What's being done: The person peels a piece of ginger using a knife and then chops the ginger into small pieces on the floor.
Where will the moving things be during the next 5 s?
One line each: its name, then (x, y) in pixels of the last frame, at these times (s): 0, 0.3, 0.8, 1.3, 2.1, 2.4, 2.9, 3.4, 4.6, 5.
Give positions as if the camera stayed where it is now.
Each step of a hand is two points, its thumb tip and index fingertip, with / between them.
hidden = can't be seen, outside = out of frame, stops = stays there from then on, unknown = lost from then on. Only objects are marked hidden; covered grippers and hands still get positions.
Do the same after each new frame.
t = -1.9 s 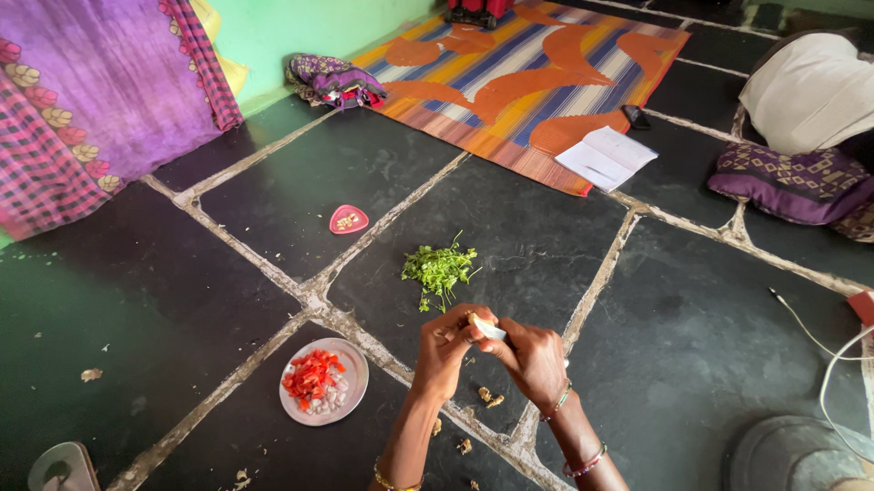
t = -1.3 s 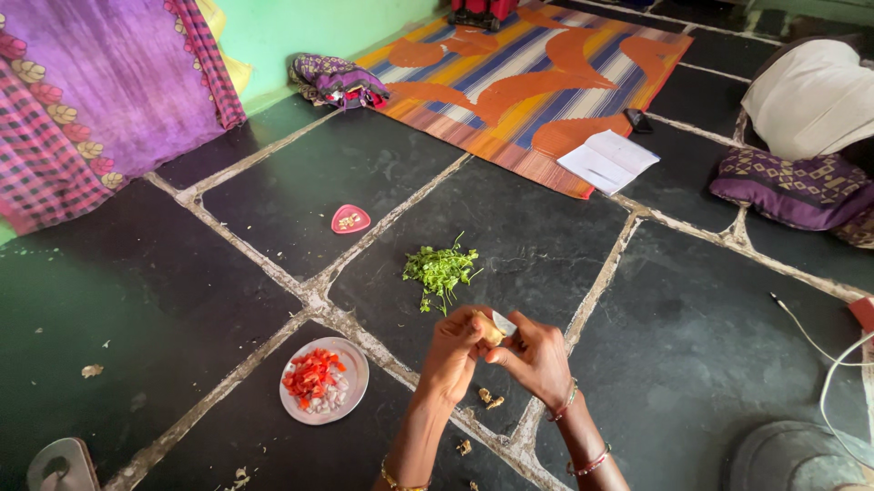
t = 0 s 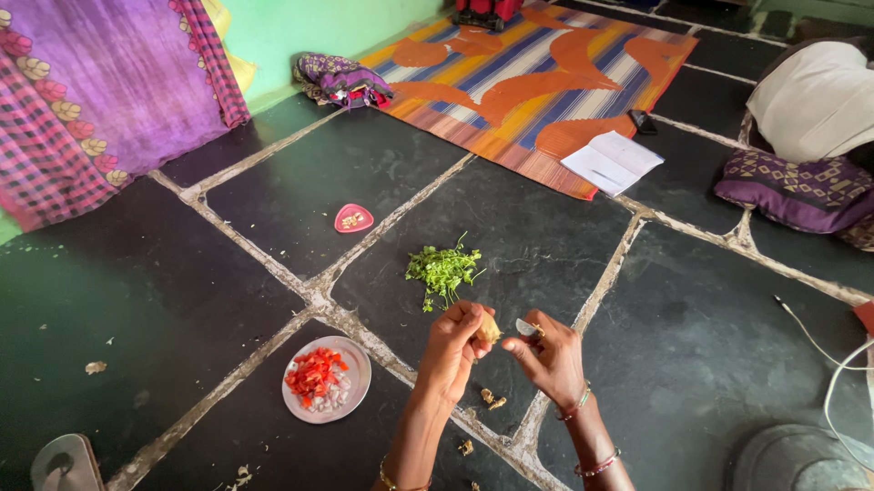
piece of ginger: (489, 329) (489, 341) (486, 332) (488, 333) (507, 321) (495, 309) (484, 333) (475, 347) hidden hidden
small kitchen knife: (527, 329) (504, 337) (511, 336) (502, 351) (545, 331) (550, 312) (494, 334) (483, 341) (480, 353) (490, 313)
left hand: (477, 308)/(485, 317) (490, 314)/(485, 328) (475, 306)/(480, 319) (474, 310)/(486, 319) (518, 338)/(508, 300) (498, 320)/(498, 293) (482, 316)/(484, 332) (480, 319)/(472, 340) (474, 320)/(466, 324) (485, 314)/(484, 321)
right hand: (503, 345)/(524, 332) (484, 357)/(515, 344) (491, 360)/(515, 344) (484, 361)/(508, 352) (529, 321)/(523, 313) (528, 316)/(520, 308) (478, 353)/(500, 334) (468, 357)/(496, 341) (484, 330)/(481, 370) (498, 320)/(490, 355)

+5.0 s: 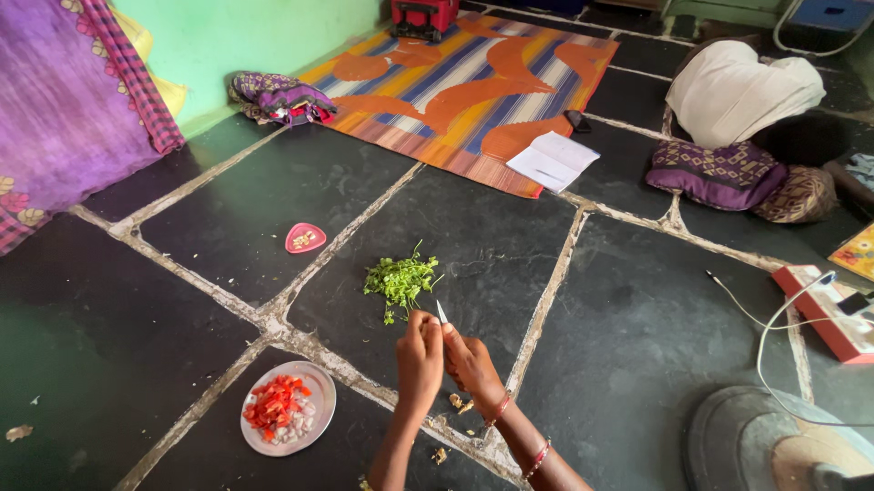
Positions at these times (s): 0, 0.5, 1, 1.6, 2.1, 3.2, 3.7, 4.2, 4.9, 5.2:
piece of ginger: hidden (403, 314) (425, 316) (412, 377) (411, 378) (421, 363) stops
small kitchen knife: (444, 321) (460, 316) (465, 324) (431, 391) (419, 390) (431, 375) (434, 375) (442, 371) (430, 370) (431, 373)
left hand: (439, 322)/(439, 329) (383, 311)/(399, 311) (420, 325)/(427, 303) (408, 368)/(408, 368) (406, 373)/(406, 372) (422, 367)/(417, 356) stops
right hand: (453, 326)/(448, 361) (452, 325)/(460, 349) (469, 348)/(461, 323) (430, 402)/(426, 403) (418, 403)/(418, 383) (433, 387)/(433, 371) (441, 387)/(438, 378) (446, 384)/(445, 374) (435, 383)/(435, 375) (436, 393)/(435, 381)

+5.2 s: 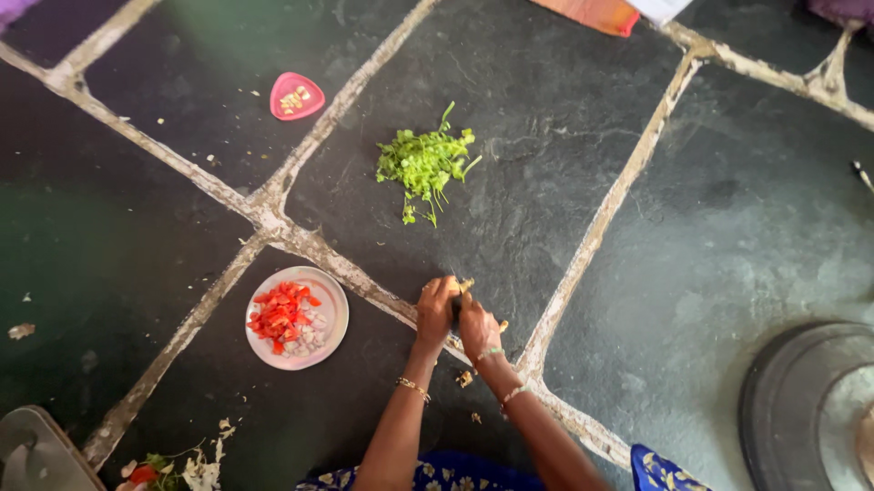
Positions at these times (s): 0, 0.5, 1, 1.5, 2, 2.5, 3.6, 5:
piece of ginger: (453, 286) (455, 296) (446, 306) (445, 316) (441, 313) (430, 315) (452, 300) (466, 304)
small kitchen knife: (463, 292) (459, 311) (490, 309) (457, 314) (460, 312) (509, 302) (537, 344) (470, 310)
left hand: (454, 291)/(452, 281) (454, 298)/(452, 292) (442, 308)/(440, 295) (440, 318)/(442, 307) (441, 315)/(442, 308) (432, 320)/(427, 306) (455, 306)/(448, 290) (464, 305)/(462, 301)
right hand: (469, 315)/(468, 301) (469, 334)/(471, 323) (494, 326)/(495, 316) (463, 346)/(464, 311) (469, 345)/(467, 316) (516, 328)/(513, 305) (534, 362)/(532, 361) (478, 343)/(479, 308)

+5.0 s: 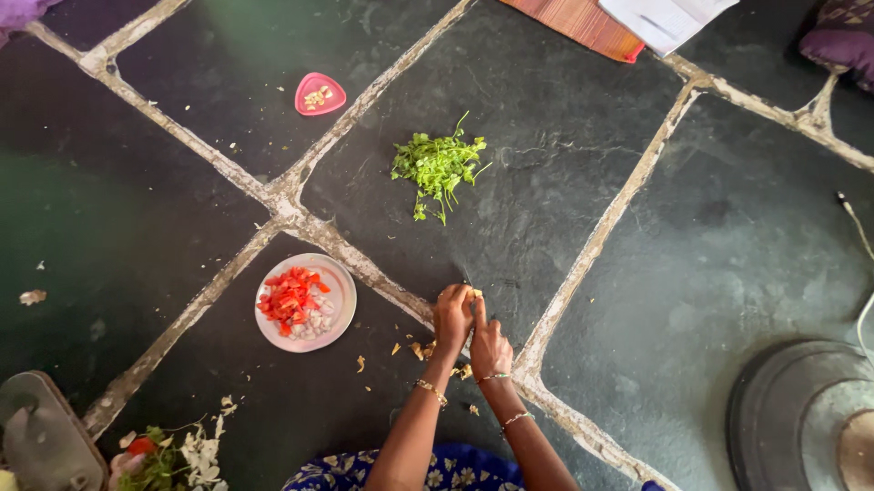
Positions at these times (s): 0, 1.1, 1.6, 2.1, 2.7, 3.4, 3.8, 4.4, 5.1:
piece of ginger: (474, 293) (490, 312) (488, 306) (487, 302) (490, 310) (484, 308) (461, 308) (461, 297) (464, 294)
small kitchen knife: (477, 300) (502, 321) (497, 320) (492, 310) (496, 323) (495, 331) (494, 322) (476, 314) (478, 309)
left hand: (471, 295)/(470, 291) (489, 310)/(487, 311) (487, 303)/(486, 308) (486, 302)/(484, 306) (486, 303)/(485, 306) (478, 299)/(481, 301) (460, 302)/(455, 291) (461, 302)/(458, 291) (469, 298)/(463, 294)
right hand: (482, 331)/(485, 298) (502, 356)/(512, 329) (498, 357)/(506, 329) (502, 361)/(504, 324) (502, 361)/(509, 334) (506, 372)/(510, 342) (501, 355)/(505, 329) (481, 353)/(488, 327) (484, 352)/(489, 318)

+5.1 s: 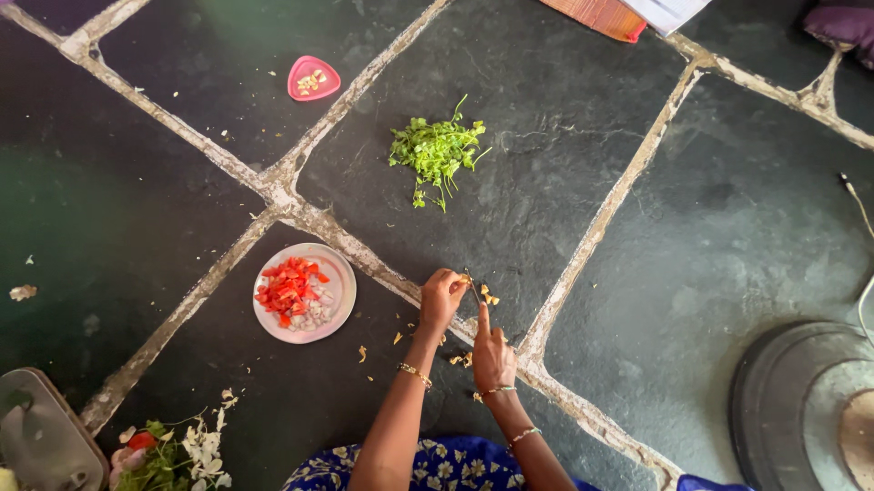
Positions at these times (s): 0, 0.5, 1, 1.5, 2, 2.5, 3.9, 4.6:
piece of ginger: (463, 280) (448, 275) (434, 272) (441, 273) (462, 297) stops
small kitchen knife: (477, 295) (466, 292) (446, 346) (477, 325) (481, 306) (471, 297) (465, 292) (474, 305)
left hand: (468, 284)/(461, 280) (450, 278)/(447, 274) (430, 270)/(431, 263) (437, 276)/(437, 261) (464, 301)/(460, 288) (463, 292)/(462, 281) (458, 291)/(454, 284) (461, 297)/(457, 285)
right hand: (483, 337)/(488, 304) (475, 326)/(478, 296) (460, 362)/(453, 341) (489, 352)/(490, 334) (482, 343)/(489, 315) (479, 344)/(481, 309) (476, 332)/(476, 297) (479, 335)/(484, 309)

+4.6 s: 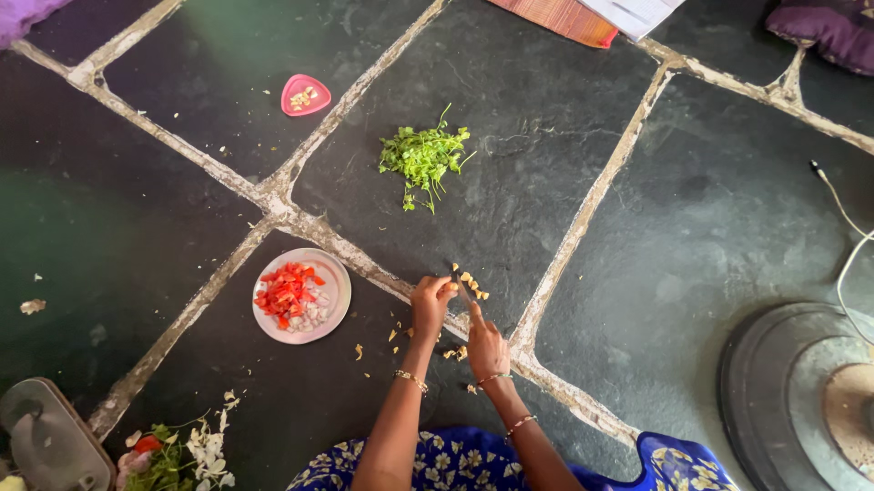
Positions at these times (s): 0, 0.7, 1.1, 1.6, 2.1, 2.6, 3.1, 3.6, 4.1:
small kitchen knife: (467, 297) (465, 288) (461, 285) (458, 288) (460, 293) (464, 291) (462, 293) (463, 279) (466, 284)
left hand: (454, 290)/(450, 278) (457, 283)/(453, 277) (458, 280)/(453, 279) (454, 278)/(448, 281) (452, 285)/(450, 281) (453, 286)/(450, 282) (454, 285)/(451, 284) (455, 270)/(452, 265) (459, 277)/(455, 273)
right hand: (473, 326)/(477, 300) (475, 329)/(475, 294) (471, 318)/(470, 285) (473, 321)/(466, 290) (463, 312)/(466, 286) (475, 333)/(475, 295) (470, 331)/(470, 295) (473, 319)/(481, 286) (471, 320)/(476, 288)

